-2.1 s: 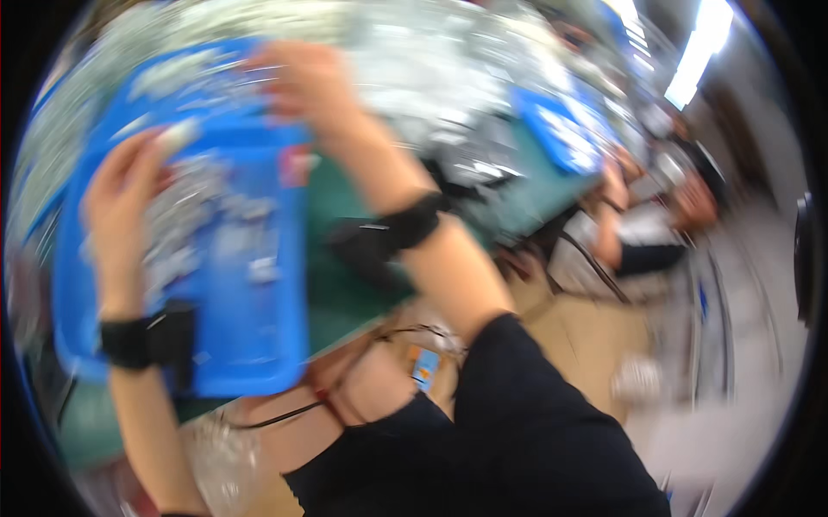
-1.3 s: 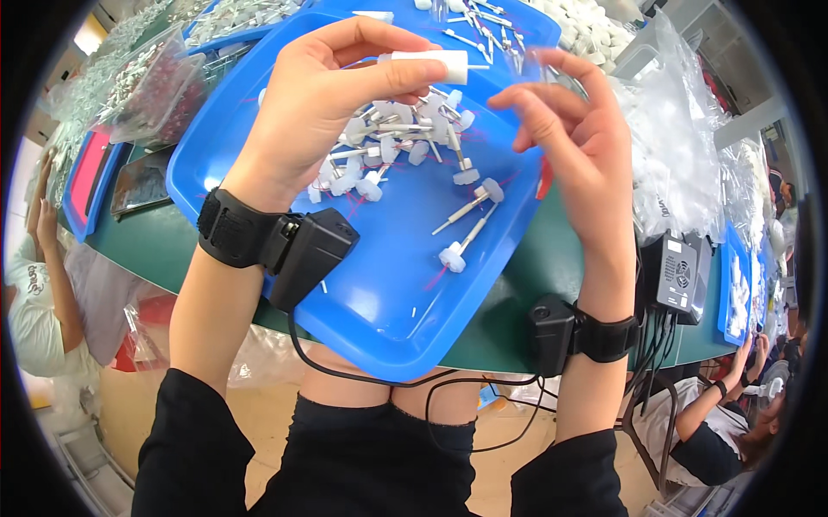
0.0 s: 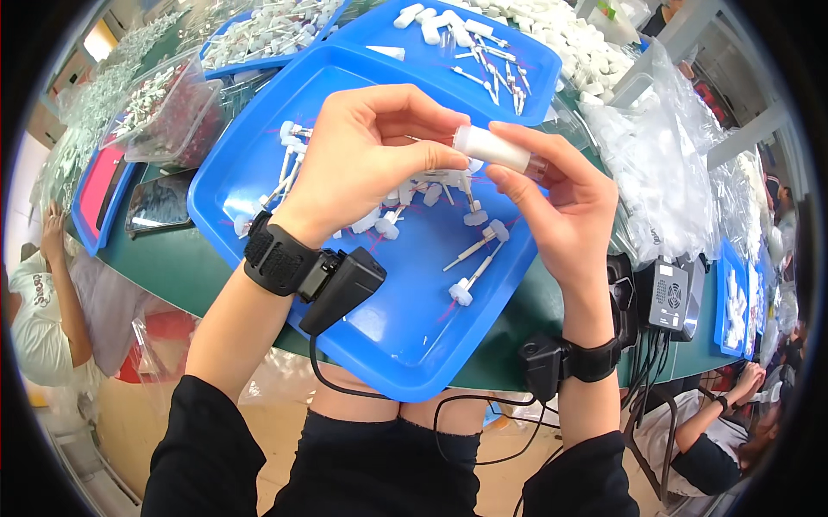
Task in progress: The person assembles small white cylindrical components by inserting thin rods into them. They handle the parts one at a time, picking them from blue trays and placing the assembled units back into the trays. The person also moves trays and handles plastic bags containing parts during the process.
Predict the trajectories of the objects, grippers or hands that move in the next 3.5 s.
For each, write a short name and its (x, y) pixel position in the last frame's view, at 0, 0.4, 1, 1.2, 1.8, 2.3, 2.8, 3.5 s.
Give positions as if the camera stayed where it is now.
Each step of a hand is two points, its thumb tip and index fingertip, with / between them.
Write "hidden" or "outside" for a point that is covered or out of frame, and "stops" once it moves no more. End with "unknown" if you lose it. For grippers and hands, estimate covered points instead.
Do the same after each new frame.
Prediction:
white cylinder with capped rod: (493, 149) (494, 149) (508, 156) (501, 152) (497, 168) (500, 152) (503, 167) (546, 167)
clear plastic sleeve: (520, 160) (508, 156) (515, 159) (509, 155) (504, 171) (508, 156) (510, 169) (544, 171)
left hand: (453, 158)/(461, 124) (456, 158)/(468, 121) (454, 156)/(477, 123) (447, 151)/(468, 115) (439, 163)/(465, 136) (460, 164)/(466, 124) (444, 167)/(473, 140) (462, 127)/(471, 93)
right hand: (500, 172)/(501, 129) (488, 169)/(484, 139) (495, 166)/(508, 133) (485, 170)/(493, 128) (486, 180)/(491, 146) (491, 173)/(505, 129) (489, 183)/(505, 143) (564, 134)/(554, 205)

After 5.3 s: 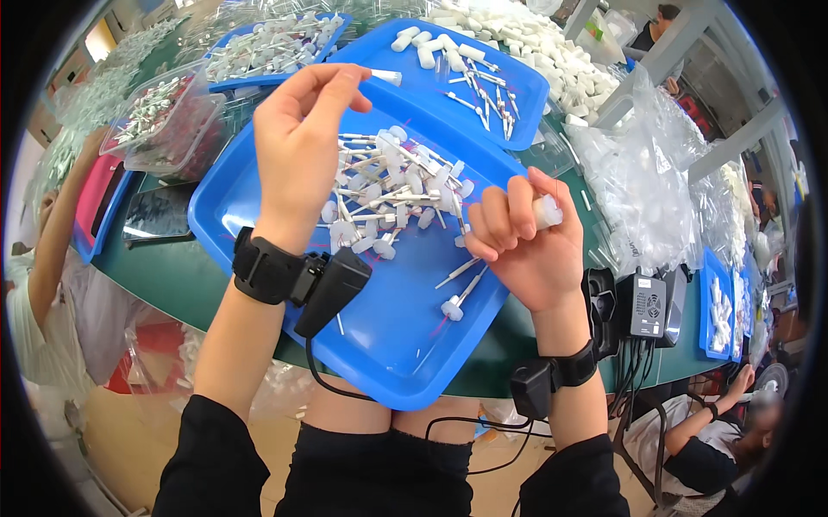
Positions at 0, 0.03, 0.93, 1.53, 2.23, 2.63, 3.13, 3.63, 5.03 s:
white cylinder with capped rod: (545, 213) (546, 210) (430, 284) stops
clear plastic sleeve: (540, 215) (540, 211) (434, 282) stops
thin white rod with translucent cap: hidden hidden (302, 146) (478, 150) (475, 180) (473, 173) (474, 176) (475, 183) (472, 184)
handful of white cylinders: hidden hidden hidden hidden (561, 78) (538, 70) (503, 75) (488, 125) (488, 125)
left hand: (351, 72)/(365, 74) (346, 68)/(360, 70) (301, 154)/(320, 122) (415, 124)/(438, 122) (427, 173)/(436, 151) (432, 171)/(437, 148) (428, 164)/(440, 147) (429, 179)/(444, 155) (425, 192)/(438, 155)
right hand: (559, 161)/(539, 231) (561, 160)/(540, 230) (507, 180)/(515, 164) (555, 109)/(554, 91) (543, 74)/(574, 49) (537, 78)/(538, 70) (491, 85)/(488, 76) (435, 20)/(438, 11) (477, 51)/(483, 29)

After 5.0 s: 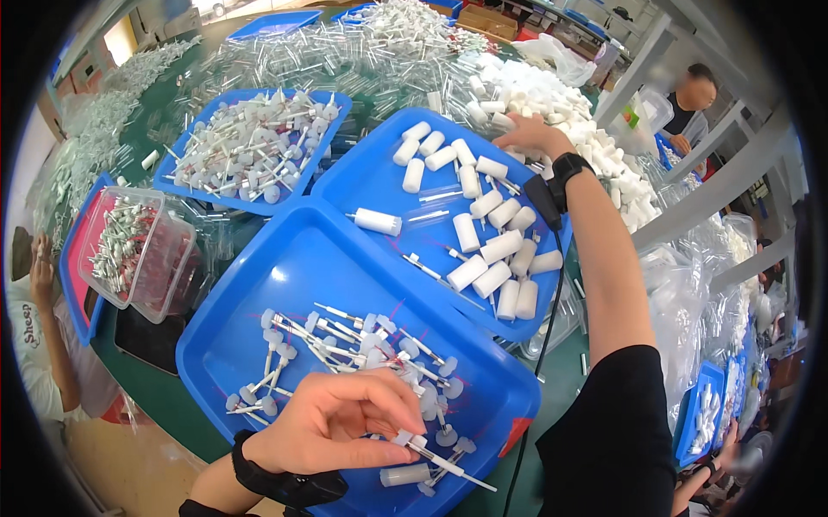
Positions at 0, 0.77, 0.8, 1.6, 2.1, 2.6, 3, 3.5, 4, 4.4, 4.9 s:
thin white rod with translucent cap: (442, 463) (444, 451) (443, 450) (449, 463) (450, 456) (450, 458) (453, 458) (447, 455) (448, 441) (446, 412) (456, 427)
handful of white cylinders: (507, 127) (522, 232) (512, 235) hidden hidden hidden hidden hidden hidden hidden hidden
handful of white cylinders: hidden hidden hidden hidden (485, 116) (529, 157) (487, 259) (487, 259) hidden hidden hidden
handful of white cylinders: hidden hidden hidden hidden hidden hidden (555, 144) (541, 155) (569, 141) (522, 215) (499, 218)
left hand: (398, 458)/(415, 429) (399, 441)/(413, 417) (399, 441)/(412, 418) (411, 461)/(429, 431) (413, 446)/(430, 419) (411, 444)/(430, 417) (411, 445)/(430, 418) (405, 444)/(421, 412) (398, 423)/(413, 398) (389, 398)/(415, 365) (406, 411)/(427, 384)
right hand: (494, 150)/(504, 115) (522, 213)/(516, 202) (503, 244)/(490, 227) (441, 115)/(450, 104) (479, 131)/(484, 113) (529, 172)/(515, 150) (545, 134)/(558, 114) (533, 172)/(538, 151) (554, 155)/(552, 118) (508, 233)/(513, 195) (563, 189)/(557, 188)

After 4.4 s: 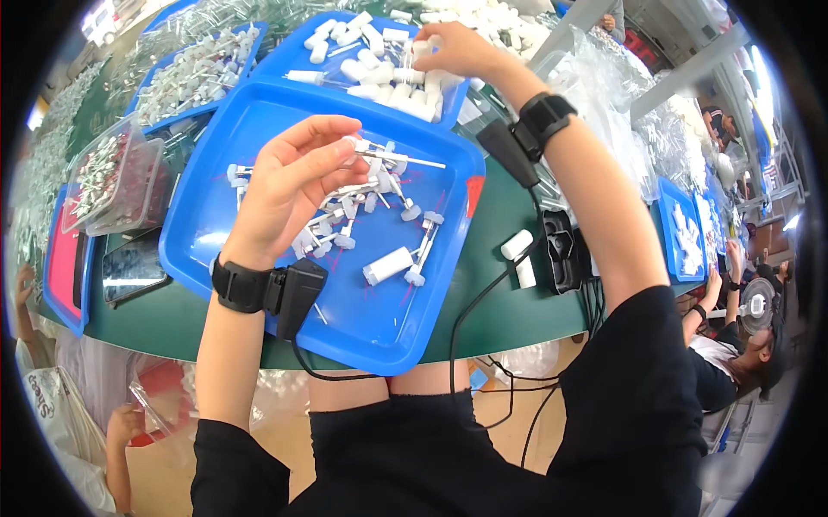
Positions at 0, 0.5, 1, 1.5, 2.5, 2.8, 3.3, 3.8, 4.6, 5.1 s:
thin white rod with translucent cap: (393, 156) (406, 167) (321, 182) (335, 135) (344, 117) (360, 138) (366, 138) (375, 136) (376, 116) (353, 112)
blue tray heaped with capped rods: (197, 75) (197, 75) (197, 75) (197, 75) (197, 75) (197, 75) (197, 75) (174, 90) stops
handful of white cylinders: (427, 54) (408, 60) hidden hidden hidden hidden hidden hidden hidden hidden
handful of clear plastic sleeves: hidden hidden hidden (277, 12) (505, 100) (433, 80) hidden hidden hidden hidden
handful of clear plastic sleeves: hidden hidden hidden hidden hidden hidden hidden hidden outside (543, 140)
left hand: (339, 144)/(356, 127) (358, 158)/(371, 140) (279, 157)/(306, 141) (291, 142)/(310, 124) (288, 117)/(315, 98) (307, 135)/(325, 114) (327, 144)/(338, 127) (335, 143)/(352, 126) (320, 124)/(337, 106) (305, 111)/(329, 96)
right hand: (419, 69)/(417, 45) (450, 22)/(451, 30) (306, 36)/outside (304, 36)/(293, 24) (531, 147)/(525, 110) (476, 47)/(475, 33) (286, 47)/(270, 7) (268, 52)/(240, 37) outside (562, 168)/(535, 133)

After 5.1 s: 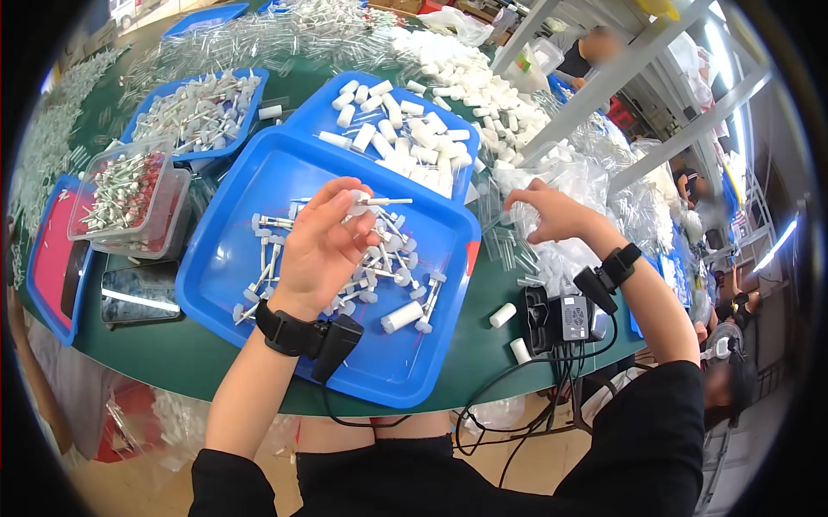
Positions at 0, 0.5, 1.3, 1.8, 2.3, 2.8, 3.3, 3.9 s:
thin white rod with translucent cap: (379, 202) (392, 231) (389, 239) (397, 238) (381, 237) (359, 171) (375, 151) (411, 218)
handful of clear plastic sleeves: hidden hidden (318, 62) (353, 10) (523, 192) (520, 265) (520, 265) hidden
left hand: (339, 195)/(358, 183) (353, 217)/(365, 202) (362, 227)/(373, 213) (359, 218)/(370, 210) (344, 210)/(366, 199) (326, 168)/(347, 153) (331, 155)/(346, 133) (371, 232)/(373, 200)
right hand: (534, 244)/(513, 213) (381, 49)/(398, 43) (334, 78)/(319, 57) (381, 27)/(357, 7) (533, 223)/(524, 175) (498, 237)/(513, 186) (593, 277)/(585, 230) (505, 217)/(506, 204)

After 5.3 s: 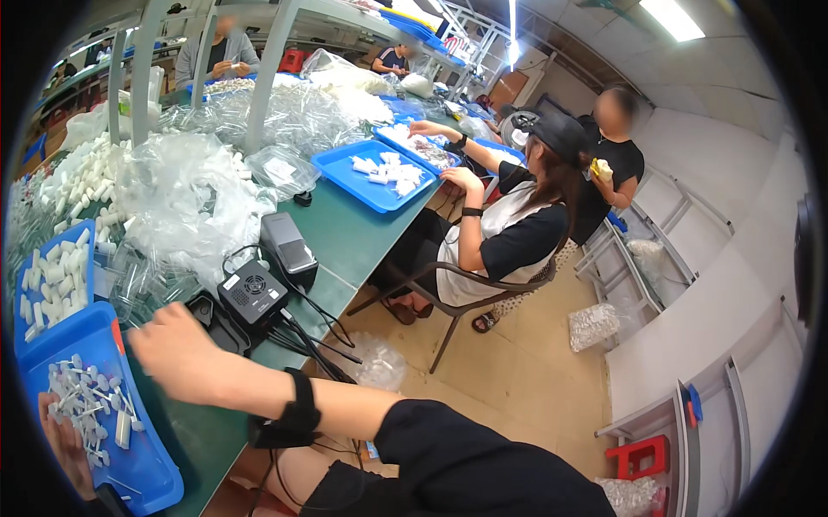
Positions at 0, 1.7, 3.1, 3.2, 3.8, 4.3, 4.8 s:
thin white rod with translucent cap: hidden (78, 370) (88, 390) (85, 392) hidden hidden (111, 508)
white cylinder: hidden (93, 341) (89, 377) (88, 379) (75, 427) (94, 479) (116, 500)
right hand: (162, 370)/(148, 346) (96, 352)/(86, 330) (97, 381)/(89, 363) (97, 384)/(87, 366) (149, 253)/(139, 239) (437, 171)/(419, 206) (371, 217)/(370, 219)

